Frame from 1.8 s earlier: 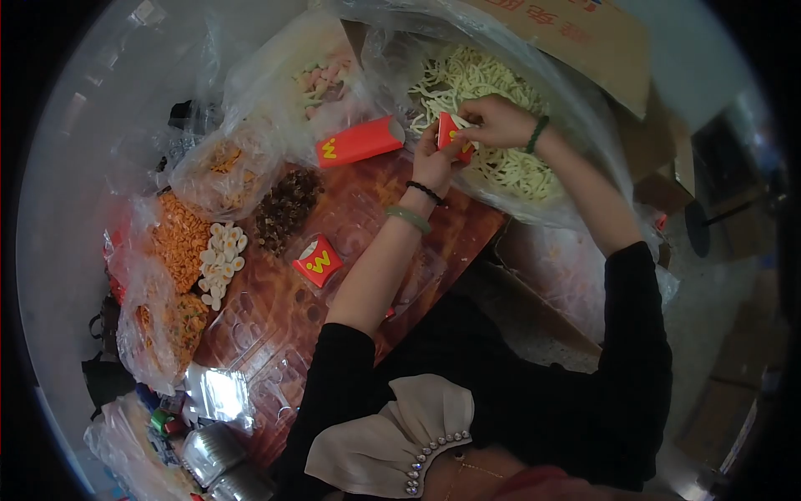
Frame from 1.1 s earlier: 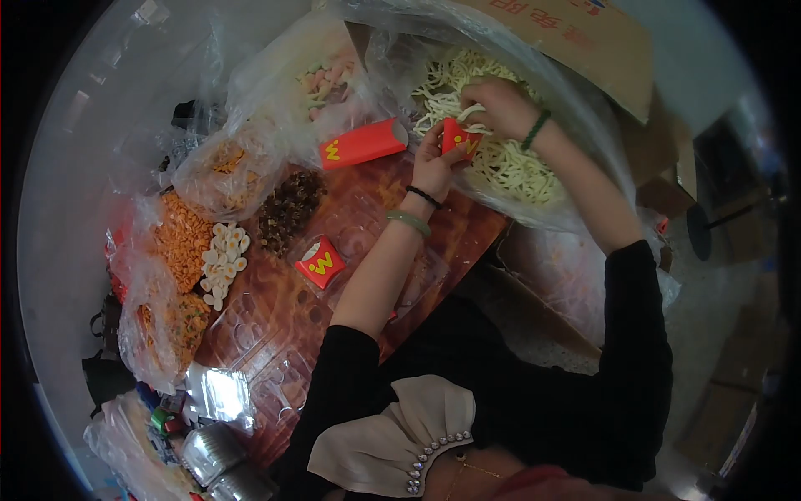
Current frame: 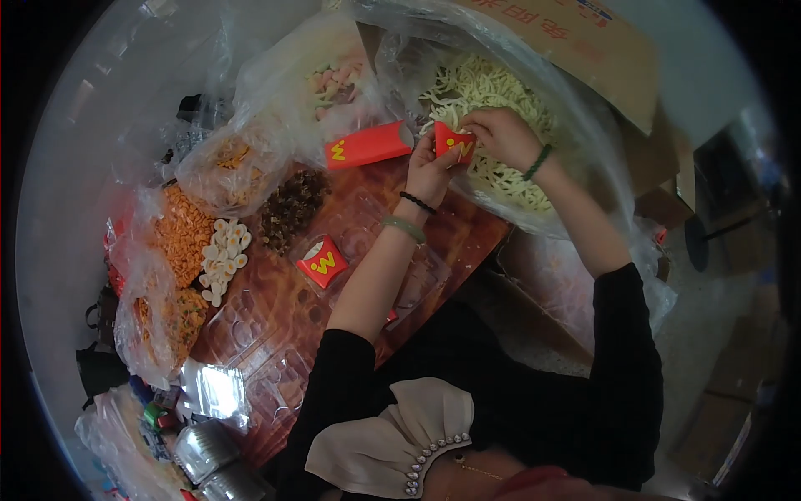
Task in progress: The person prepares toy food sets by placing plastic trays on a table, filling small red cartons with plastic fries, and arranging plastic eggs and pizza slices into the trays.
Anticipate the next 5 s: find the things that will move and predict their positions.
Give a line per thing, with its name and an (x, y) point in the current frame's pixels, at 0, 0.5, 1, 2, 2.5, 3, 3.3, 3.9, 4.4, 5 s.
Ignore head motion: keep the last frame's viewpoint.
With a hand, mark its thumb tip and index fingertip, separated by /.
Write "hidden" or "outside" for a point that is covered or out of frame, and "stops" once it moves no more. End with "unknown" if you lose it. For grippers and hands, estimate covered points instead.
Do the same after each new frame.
small red fries carton: (454, 144) (445, 154) (445, 158) (446, 167) (432, 179) (393, 210) (331, 257) (229, 366) (218, 378) (215, 351)
bunch of plastic fries: (451, 118) (447, 129) (447, 134) (447, 143) (431, 159) (375, 198) (308, 257) (200, 379) (193, 389) (198, 352)
right hand: (472, 127)/(467, 122) (481, 116)/(476, 125) (479, 119)/(473, 113) (474, 135)/(471, 123) (442, 174)/(439, 166) (399, 196)/(389, 188) (341, 258)/(331, 254) (213, 357)/(208, 349) (203, 367)/(196, 362) (209, 349)/(214, 338)

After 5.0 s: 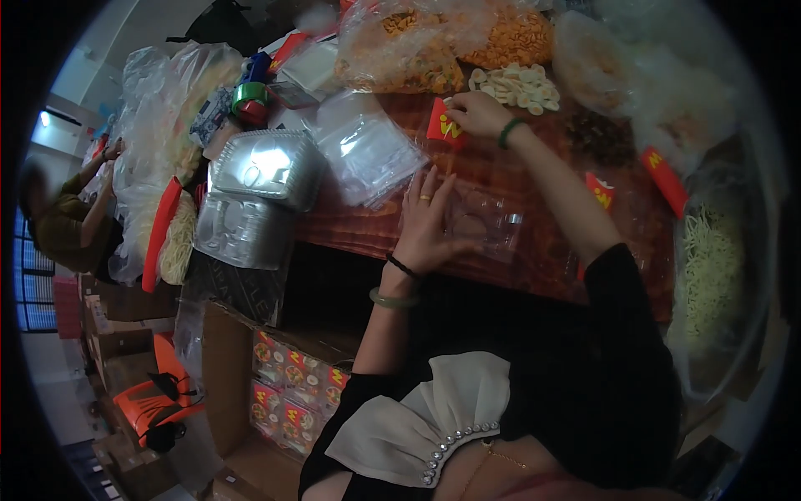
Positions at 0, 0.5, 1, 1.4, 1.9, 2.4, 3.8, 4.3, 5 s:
small red fries carton: (446, 124) (452, 148) stops
small red fries carton: hidden hidden hidden hidden (696, 209) (712, 220) (707, 285) (707, 265) (710, 264)
bunch of plastic fries: (451, 105) (449, 131) stops
left hand: (471, 236)/(448, 172) (505, 243)/(500, 202) (476, 164)/(467, 130) (647, 204)/(659, 176) (676, 219)/(693, 189) (715, 218)/(711, 212) (708, 283)/(706, 277) (709, 268)/(709, 256) (708, 269)/(712, 260)
right hand: (445, 116)/(455, 116) (455, 129)/(453, 123) (500, 126)/(497, 113) (679, 213)/(682, 211) (694, 227)/(694, 229) (701, 249)/(713, 235) (721, 279)/(726, 275) (715, 274)/(717, 265) (720, 268)/(719, 265)

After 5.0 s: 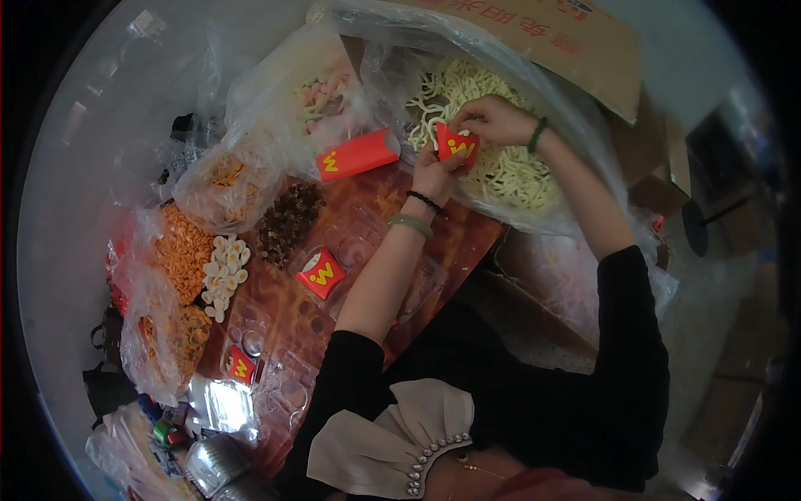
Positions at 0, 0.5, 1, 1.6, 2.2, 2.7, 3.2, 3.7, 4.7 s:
small red fries carton: (457, 147) (461, 151) (461, 164) (443, 178) (366, 251) (270, 378) (289, 407) (281, 398) (281, 398)
bunch of plastic fries: (458, 129) (465, 122) (464, 138) (448, 153) hidden hidden (278, 398) (269, 388) (269, 388)
left hand: (462, 151)/(457, 137) (466, 159)/(461, 143) (461, 172)/(457, 144) (454, 185)/(447, 157) (379, 262)/(361, 233) (287, 380)/(254, 372) (306, 407)/(252, 416) (285, 404)/(234, 400) (179, 300)/(185, 288)
right hand: (466, 134)/(465, 133) (461, 128)/(462, 120) (482, 112)/(479, 108) (455, 157)/(456, 150) (359, 241)/(354, 230) (263, 381)/(257, 376) (272, 410)/(268, 404) (226, 332)/(222, 326) (198, 273)/(199, 269)

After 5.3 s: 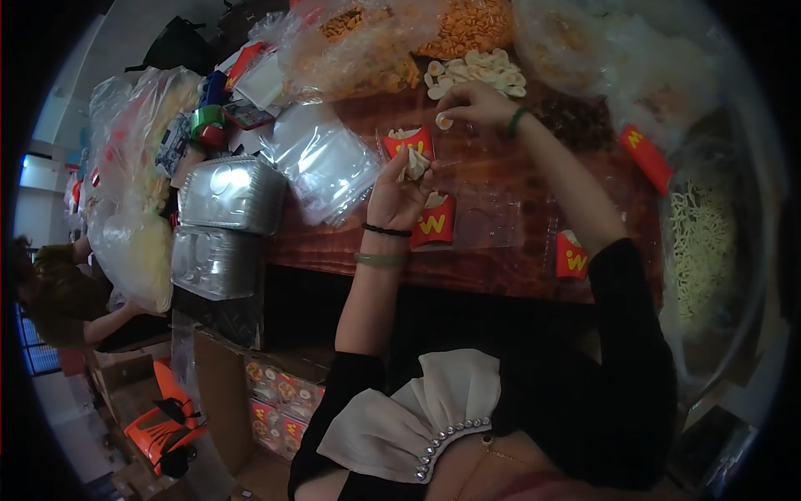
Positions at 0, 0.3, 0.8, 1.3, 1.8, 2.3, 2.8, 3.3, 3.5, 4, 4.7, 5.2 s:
handful of plastic eggs: (416, 164) (414, 170) (430, 168) (460, 239) (463, 244) (532, 247) (551, 246) (563, 206) (564, 207) (563, 207) (574, 211) (583, 230)
plastic egg slice: hidden hidden (435, 154) (464, 187) stops
plastic egg slice: hidden hidden hidden hidden (472, 226) (605, 163) (602, 168) (603, 167) (603, 170) (606, 173) (611, 178) (611, 178)
left hand: (401, 148)/(418, 148) (401, 156)/(416, 154) (420, 155)/(433, 145) (453, 224)/(464, 213) (461, 234)/(475, 213) (535, 236)/(545, 219) (558, 236)/(564, 220) (572, 196)/(570, 184) (573, 196)/(569, 185) (572, 196)/(568, 183) (581, 198)/(588, 184) (592, 218)/(599, 207)
right hand: (446, 116)/(441, 110) (438, 114)/(435, 109) (448, 155)/(443, 149) (473, 196)/(472, 189) (477, 216)/(476, 211) (608, 170)/(608, 165) (607, 176)/(608, 170) (606, 171)/(609, 167) (606, 171)/(610, 170) (610, 175)/(613, 172) (599, 209)/(598, 200) (607, 239)/(607, 225)

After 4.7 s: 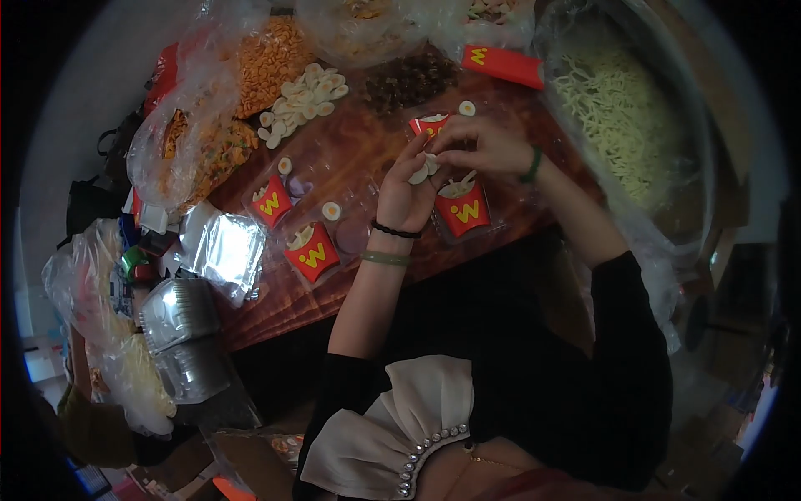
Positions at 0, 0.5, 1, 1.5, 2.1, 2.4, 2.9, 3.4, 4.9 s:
handful of plastic eggs: (424, 169) (444, 181) (460, 193) (486, 232) (486, 233) (485, 233) (485, 230) (484, 226) hidden
plastic egg slice: hidden (453, 174) (475, 181) (490, 159) (486, 173) hidden hidden hidden (483, 167)
left hand: (419, 154)/(428, 134) (441, 166)/(451, 148) (459, 175)/(471, 159) (486, 226)/(493, 204) (488, 227)/(492, 207) (488, 227)/(492, 206) (489, 226)/(493, 205) (487, 224)/(490, 201) (277, 96)/(266, 96)
right hand: (447, 151)/(442, 143) (469, 175)/(461, 162) (492, 187)/(486, 178) (501, 168)/(496, 161) (494, 170)/(490, 164) (479, 173)/(475, 166) (479, 186)/(473, 183) (465, 183)/(464, 185) (507, 169)/(497, 156)

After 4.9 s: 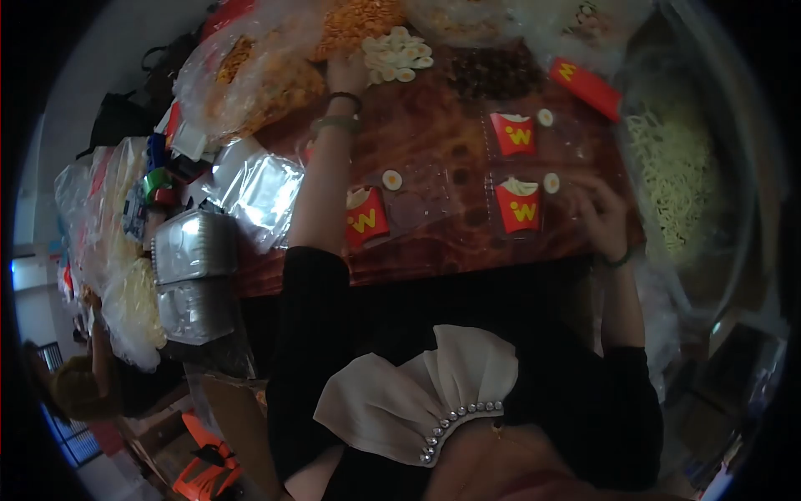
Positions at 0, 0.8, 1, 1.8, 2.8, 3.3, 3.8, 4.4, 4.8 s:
handful of plastic pizza slices: hidden hidden hidden hidden (247, 57) (250, 65) (290, 148) (296, 186) (309, 190)
plastic pizza slice: hidden hidden hidden hidden hidden hidden (302, 159) (361, 130) (356, 136)
left hand: (361, 48)/(346, 45) (243, 64)/(240, 60) (266, 61)/(257, 56) (271, 60)/(270, 58) (218, 53)/(230, 40) (229, 59)/(231, 58) (270, 134)/(279, 133) (273, 166)/(280, 161) (288, 168)/(298, 162)
right hand: (579, 193)/(572, 177) (544, 229)/(545, 216) (545, 228)/(546, 214) (544, 223)/(543, 214) (544, 225)/(543, 221) (450, 151)/(444, 134) (307, 163)/(300, 151) (360, 125)/(365, 120) (359, 128)/(362, 123)

